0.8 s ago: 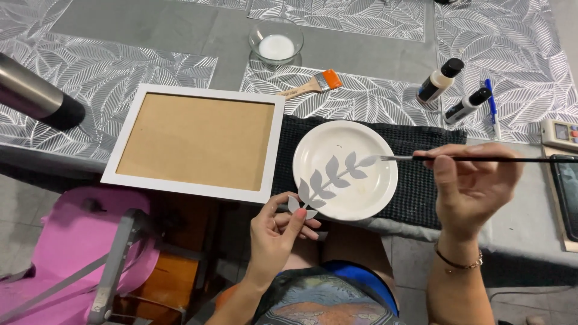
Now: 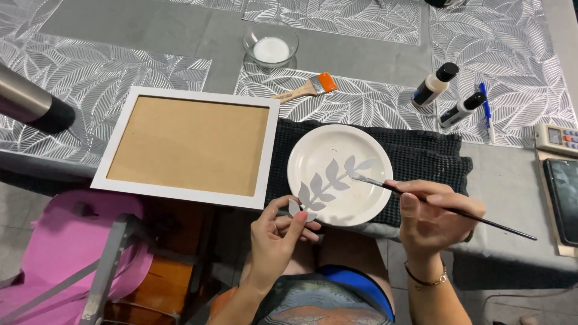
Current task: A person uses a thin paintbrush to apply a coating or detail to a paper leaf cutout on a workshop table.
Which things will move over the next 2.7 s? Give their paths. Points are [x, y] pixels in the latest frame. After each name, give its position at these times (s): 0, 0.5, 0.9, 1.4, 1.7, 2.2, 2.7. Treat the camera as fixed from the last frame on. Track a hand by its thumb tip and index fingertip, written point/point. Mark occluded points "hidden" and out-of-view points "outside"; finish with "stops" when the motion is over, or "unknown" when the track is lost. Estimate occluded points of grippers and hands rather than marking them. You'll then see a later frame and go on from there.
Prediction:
thin black paintbrush: [444, 208] [450, 214] [447, 169] [468, 155] [446, 208] [460, 226] [488, 226]
right hand: [408, 193]/[438, 199] [413, 197]/[448, 204] [409, 177]/[431, 137] [433, 154]/[458, 130] [411, 194]/[435, 195] [426, 208]/[447, 215] [456, 208]/[486, 216]

